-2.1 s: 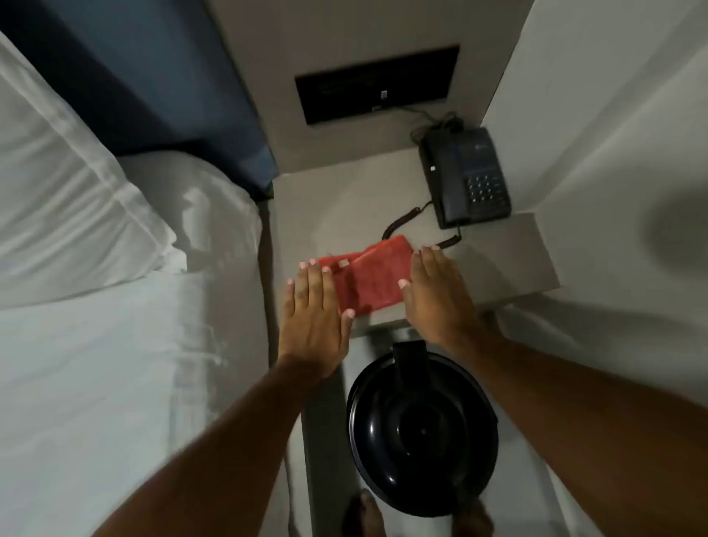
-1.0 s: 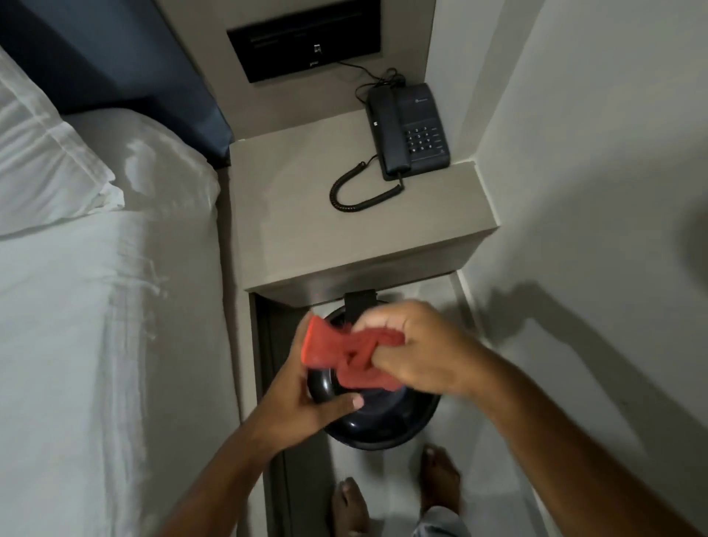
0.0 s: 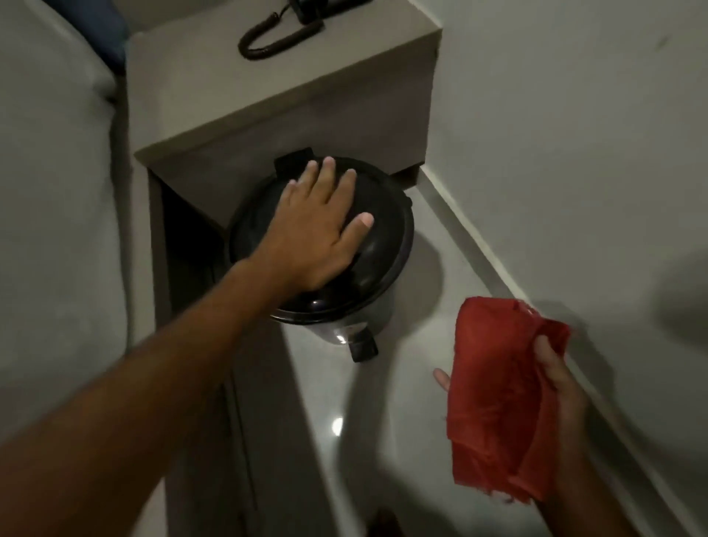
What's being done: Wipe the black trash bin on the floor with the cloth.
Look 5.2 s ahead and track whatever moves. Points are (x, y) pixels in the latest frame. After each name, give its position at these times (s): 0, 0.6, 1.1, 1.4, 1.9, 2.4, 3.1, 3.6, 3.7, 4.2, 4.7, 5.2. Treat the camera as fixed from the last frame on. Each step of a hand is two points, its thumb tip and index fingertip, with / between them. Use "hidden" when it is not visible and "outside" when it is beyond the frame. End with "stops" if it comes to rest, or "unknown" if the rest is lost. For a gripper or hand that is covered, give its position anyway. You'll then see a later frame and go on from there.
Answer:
red cloth: (503, 396) (463, 355) (414, 270) (425, 263) (421, 277) (406, 264) (424, 289) (404, 294) (398, 330) (416, 291) (409, 290) (407, 309)
black pedal trash bin: (326, 252) (340, 251) (341, 247) (341, 247) (340, 257) (328, 251) (338, 260) (336, 254) (336, 254) (335, 256) (328, 256) (331, 263)
left hand: (366, 215)/(348, 176) (393, 205)/(362, 170) (405, 204)/(369, 162) (404, 205)/(369, 162) (393, 180)/(329, 167) (379, 203)/(329, 174) (393, 206)/(333, 174) (388, 194)/(339, 169) (384, 194)/(334, 171) (389, 218)/(344, 182) (388, 212)/(336, 177) (391, 209)/(330, 183)
right hand: (566, 340)/(507, 331) (473, 331)/(453, 323) (403, 271)/(406, 252) (431, 236)/(409, 230) (428, 246)/(405, 232) (401, 252)/(383, 235) (404, 289)/(404, 264) (396, 297)/(397, 277) (406, 305)/(380, 304) (401, 291)/(398, 269) (372, 291)/(408, 263) (385, 304)/(394, 283)

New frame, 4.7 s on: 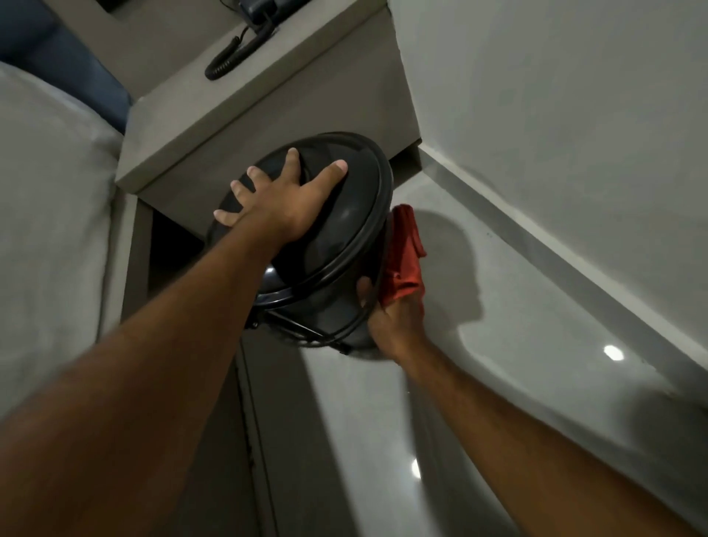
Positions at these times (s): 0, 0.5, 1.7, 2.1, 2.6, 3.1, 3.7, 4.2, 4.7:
red cloth: (402, 258) (412, 286) (389, 299) (409, 308) (393, 328) (418, 328) (360, 331) (348, 350) (398, 289)
black pedal trash bin: (312, 244) (317, 252) (318, 244) (328, 251) (314, 253) (310, 261) (309, 259) (327, 245) (312, 274)
left hand: (346, 164)/(294, 149) (347, 159)/(288, 157) (339, 150)/(281, 156) (332, 150)/(268, 171) (331, 209)/(298, 169) (324, 194)/(270, 176) (318, 170)/(246, 187) (347, 155)/(257, 187) (334, 165)/(268, 217)
right hand: (356, 266)/(403, 233) (385, 285)/(396, 262) (378, 333)/(355, 301) (396, 283)/(401, 256) (392, 330)/(388, 307) (424, 320)/(411, 306) (360, 374)/(348, 323) (336, 427)/(333, 354) (385, 311)/(374, 284)

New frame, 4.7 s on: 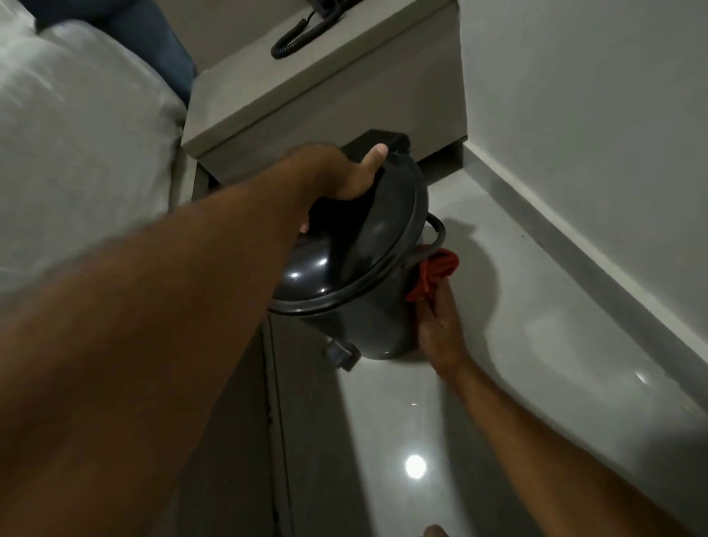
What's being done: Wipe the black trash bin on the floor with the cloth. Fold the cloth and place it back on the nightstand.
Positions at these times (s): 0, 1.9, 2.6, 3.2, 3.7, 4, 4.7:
red cloth: (433, 275) (413, 282) (428, 169) outside outside outside (246, 76)
black pedal trash bin: (354, 249) (358, 224) (329, 186) stops
left hand: (393, 147)/(320, 191) (342, 143)/(304, 149) (309, 130)/(342, 158) outside outside outside (223, 113)/(225, 92)
right hand: (417, 294)/(410, 266) (406, 268)/(401, 267) (396, 141)/(412, 135) unknown

